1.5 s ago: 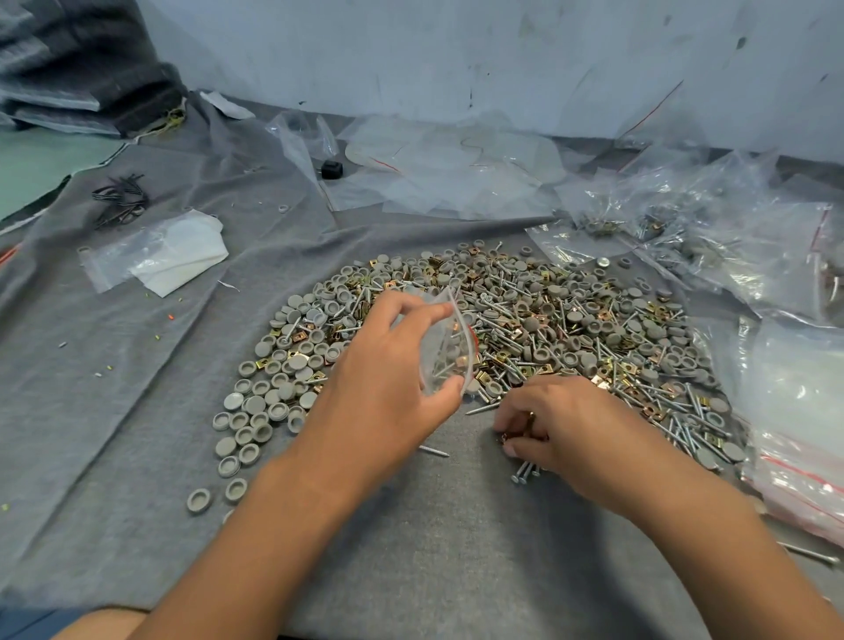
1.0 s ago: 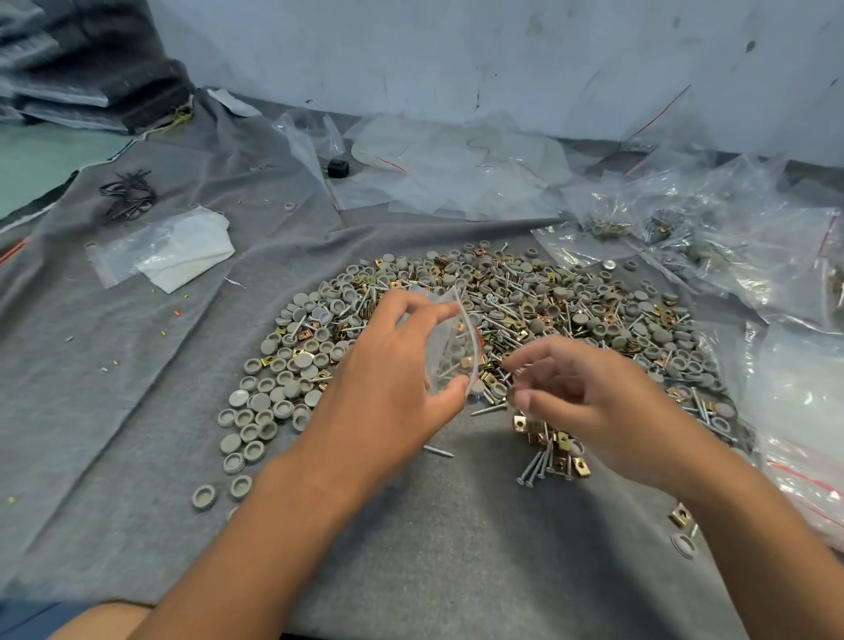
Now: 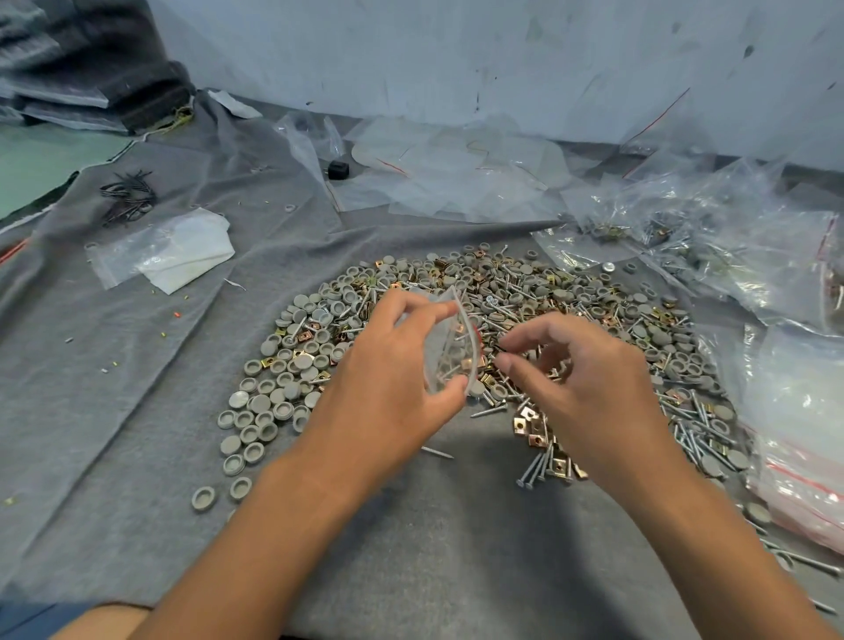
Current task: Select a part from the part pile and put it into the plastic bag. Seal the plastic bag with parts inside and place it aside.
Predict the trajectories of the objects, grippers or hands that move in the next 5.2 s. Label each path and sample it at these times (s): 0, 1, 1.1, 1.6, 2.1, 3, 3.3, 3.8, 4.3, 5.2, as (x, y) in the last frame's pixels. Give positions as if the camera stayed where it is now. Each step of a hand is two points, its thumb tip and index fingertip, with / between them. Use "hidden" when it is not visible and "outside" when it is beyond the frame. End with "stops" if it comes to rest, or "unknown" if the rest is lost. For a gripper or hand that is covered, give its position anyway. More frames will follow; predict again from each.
clear zip bag with red strip: (451, 348) (450, 350) (450, 350) (451, 349) (451, 349) (452, 351) (452, 351) (449, 350) (462, 354) (470, 357)
brass clip nut: (521, 425) (531, 438) (535, 437) (514, 423) (500, 372) hidden hidden hidden hidden hidden
brass clip nut: hidden hidden hidden hidden hidden hidden (529, 402) (528, 408) (517, 364) hidden
left hand: (469, 377)/(459, 303) (471, 380)/(460, 303) (471, 378)/(460, 301) (472, 378)/(461, 301) (472, 379)/(461, 299) (472, 379)/(462, 301) (474, 378)/(463, 299) (471, 377)/(457, 300) (481, 386)/(474, 309) (477, 384)/(494, 322)
right hand: (494, 361)/(502, 348) (512, 413)/(505, 416) (497, 440)/(500, 424) (515, 416)/(501, 414) (501, 374)/(494, 374) (507, 448)/(524, 426) (522, 412)/(521, 393) (517, 409)/(515, 379) (525, 363)/(515, 336) (516, 339)/(509, 306)

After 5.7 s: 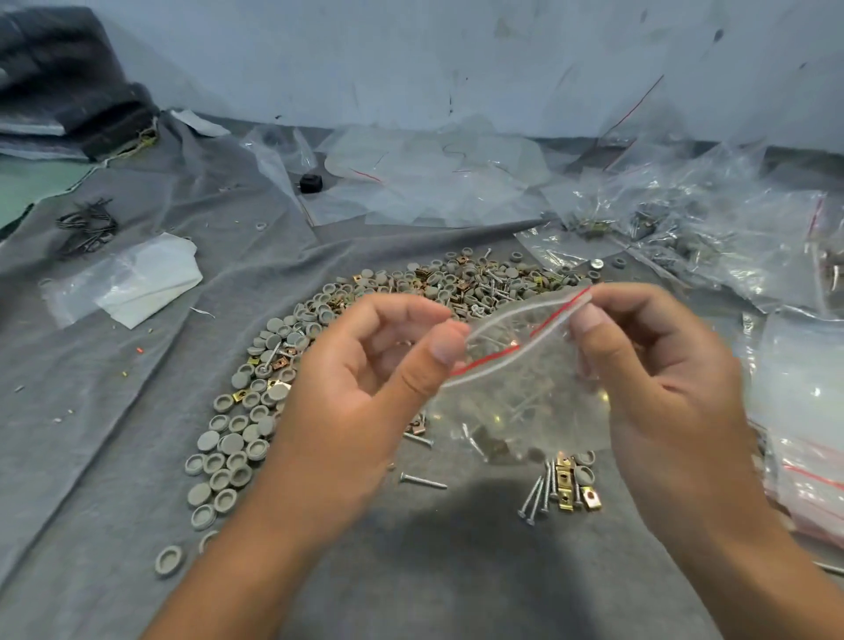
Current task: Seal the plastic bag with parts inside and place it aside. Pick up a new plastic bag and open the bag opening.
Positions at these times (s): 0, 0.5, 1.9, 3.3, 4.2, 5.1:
clear zip bag with red strip: (517, 383) (516, 382) (497, 406) (500, 409) (752, 260) (752, 260)
left hand: (473, 343)/(454, 318) (470, 372)/(428, 314) (475, 356)/(406, 302) (473, 362)/(386, 346) (425, 308)/(420, 290) (477, 351)/(488, 345)
right hand: (575, 316)/(563, 320) (594, 312)/(573, 305) (555, 342)/(535, 335) (526, 344)/(520, 337) (839, 476)/outside (534, 312)/(533, 300)

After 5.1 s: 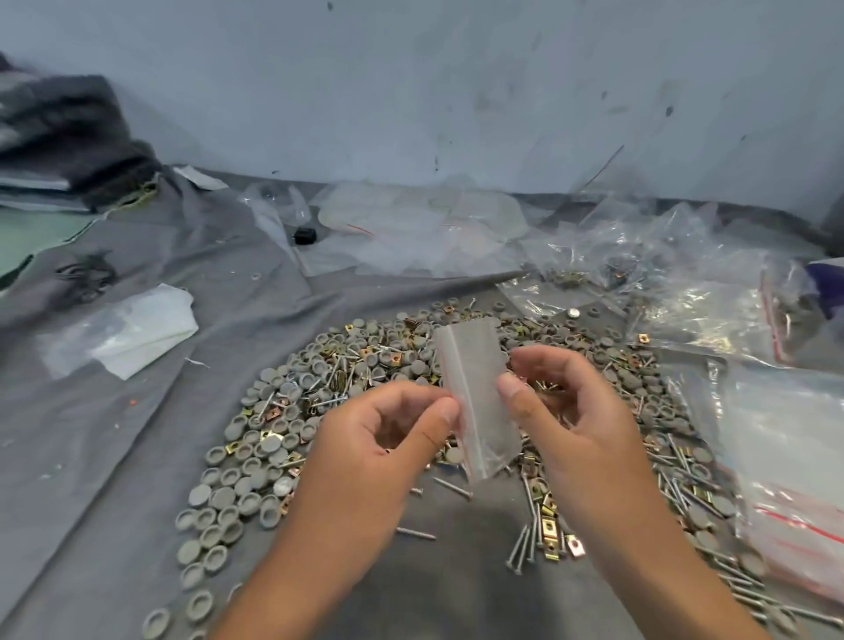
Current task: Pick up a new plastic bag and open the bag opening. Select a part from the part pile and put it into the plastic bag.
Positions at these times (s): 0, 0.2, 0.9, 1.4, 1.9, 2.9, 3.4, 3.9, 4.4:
clear zip bag with red strip: (477, 399) (458, 386) (448, 377) (372, 331) (383, 356) (399, 388) (374, 382) (371, 380) (393, 392)
silver screw: (415, 533) (415, 533) (415, 533) (408, 525) (413, 506) hidden hidden hidden hidden
silver screw: (452, 487) (452, 487) (452, 487) (452, 487) (452, 487) (452, 487) (417, 485) hidden hidden
silver screw: (376, 508) (376, 508) (376, 508) (376, 508) (376, 508) (376, 508) (376, 508) (369, 508) (429, 418)
left hand: (460, 412)/(470, 406) (466, 446)/(470, 434) (387, 397)/(407, 396) (357, 366)/(361, 328) (378, 402)/(367, 354) (403, 421)/(390, 349) (379, 405)/(362, 340) (374, 411)/(358, 341) (395, 432)/(386, 354)
right hand: (510, 376)/(510, 362) (438, 436)/(468, 409) (476, 423)/(466, 433) (398, 523)/(399, 512) (436, 527)/(411, 502) (468, 445)/(472, 436) (431, 490)/(410, 477) (372, 504)/(366, 495) (448, 448)/(446, 454)

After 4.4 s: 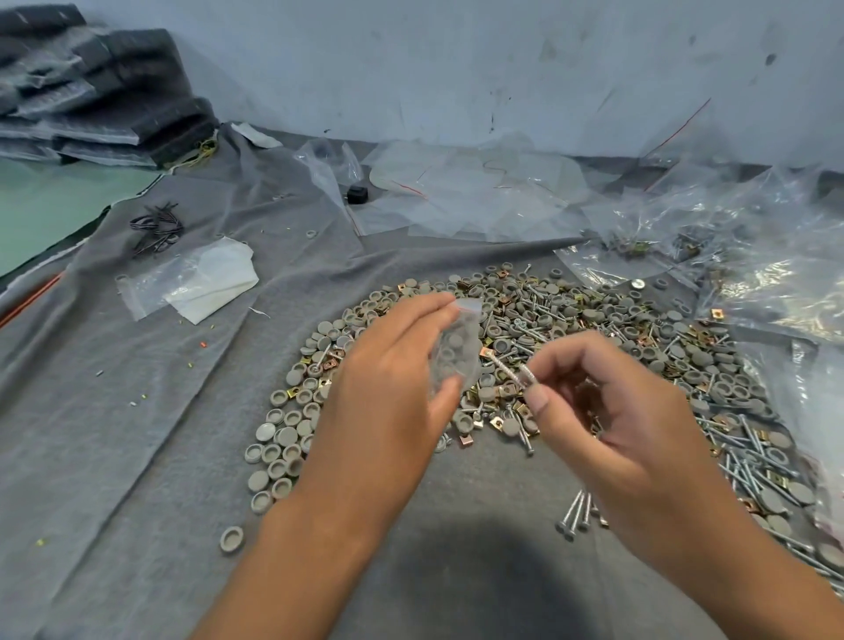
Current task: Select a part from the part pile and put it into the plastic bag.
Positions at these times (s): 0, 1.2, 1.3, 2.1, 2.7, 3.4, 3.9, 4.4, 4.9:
clear zip bag with red strip: (456, 346) (481, 363) (484, 365) (496, 369) (421, 285) (508, 393) (508, 394) (506, 397) (531, 432)
small bunch of silver screws: (575, 515) (572, 516) (555, 516) (533, 386) hidden hidden hidden hidden hidden
silver screw: hidden hidden (551, 522) (565, 533) stops
brass clip nuts: hidden hidden hidden hidden hidden (620, 489) (602, 457) (598, 473) (580, 420)
left hand: (457, 385)/(452, 307) (487, 400)/(479, 322) (487, 402)/(482, 322) (497, 420)/(499, 336) (404, 304)/(397, 247) (520, 418)/(527, 355) (522, 420)/(529, 355) (517, 423)/(527, 353) (560, 452)/(561, 389)
right hand: (524, 399)/(522, 404) (560, 517)/(557, 494) (544, 512)/(552, 500) (528, 391)/(518, 381) (600, 509)/(619, 480) (587, 495)/(602, 481) (598, 459)/(604, 450) (586, 474)/(601, 471) (573, 437)/(590, 424)

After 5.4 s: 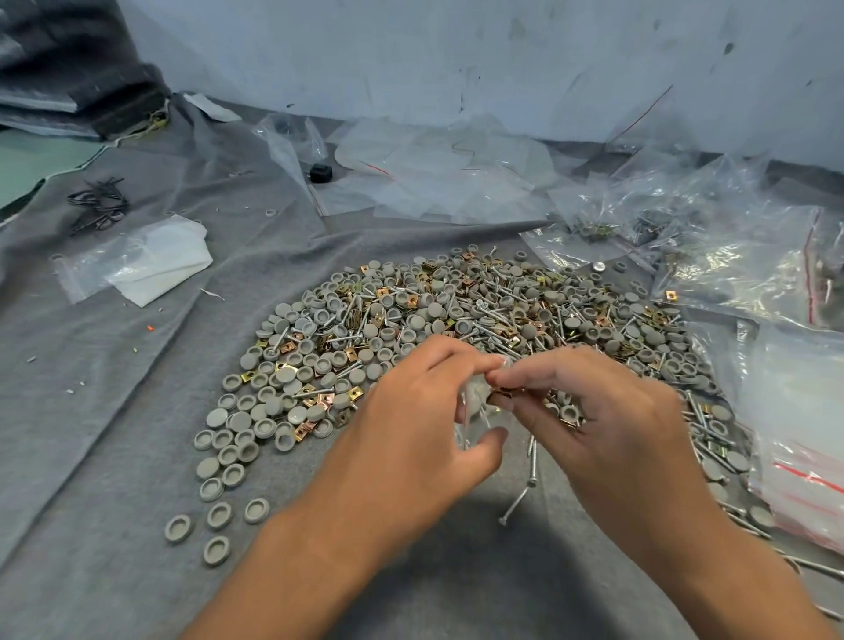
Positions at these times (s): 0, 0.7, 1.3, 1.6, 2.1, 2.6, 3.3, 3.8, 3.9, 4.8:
clear zip bag with red strip: (480, 402) (475, 398) (473, 398) (480, 404) (473, 409) (487, 409) (468, 385) stops
brass clip nut: hidden (551, 430) (555, 422) (537, 374) (488, 408) hidden hidden hidden hidden hidden
brass clip nut: hidden hidden hidden hidden hidden hidden hidden (537, 412) (538, 412) (537, 369)
left hand: (509, 431)/(512, 364) (506, 428)/(507, 350) (499, 430)/(503, 350) (503, 428)/(506, 357) (502, 433)/(510, 366) (513, 433)/(512, 364) (493, 416)/(490, 337) (492, 421)/(492, 338) (490, 417)/(489, 338) (494, 419)/(494, 343)
right hand: (506, 401)/(501, 374) (536, 441)/(533, 408) (550, 402)/(547, 413) (549, 375)/(525, 362) (485, 416)/(483, 386) (512, 402)/(504, 383) (511, 425)/(512, 416) (526, 410)/(528, 400) (531, 408)/(530, 400) (536, 374)/(525, 376)

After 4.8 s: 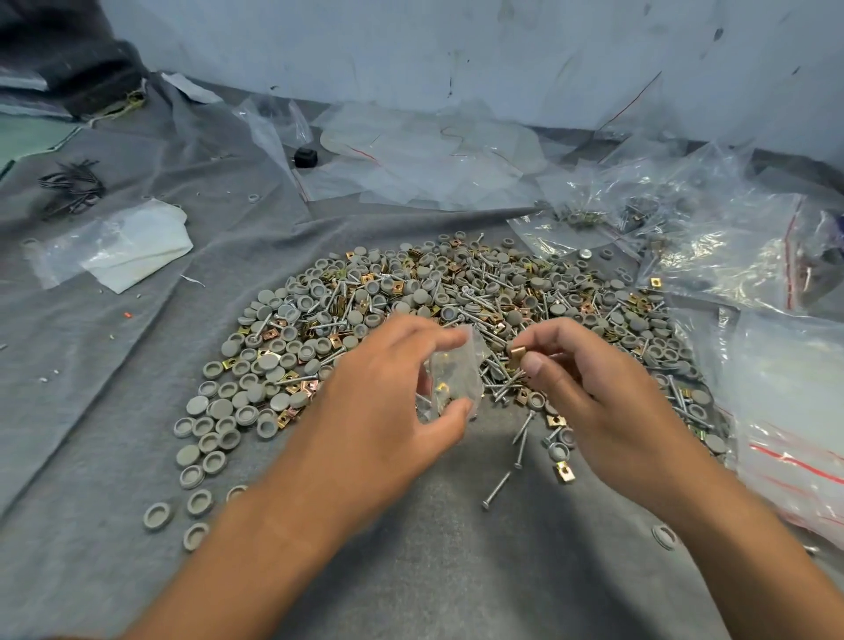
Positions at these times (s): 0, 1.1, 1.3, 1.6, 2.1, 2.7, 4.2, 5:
clear zip bag with red strip: (452, 375) (382, 295) (311, 271) (324, 288) (342, 313) (446, 388) (445, 381) (441, 383)
left hand: (475, 403)/(476, 327) (342, 275)/(346, 243) (300, 268)/(307, 214) unknown
right hand: (518, 358)/(506, 359) (500, 395)/(507, 379) (510, 380)/(513, 369) (509, 377)/(508, 356) (513, 380)/(518, 349) (533, 366)/(555, 359) (565, 414)/(560, 386) (567, 405)/(568, 404)

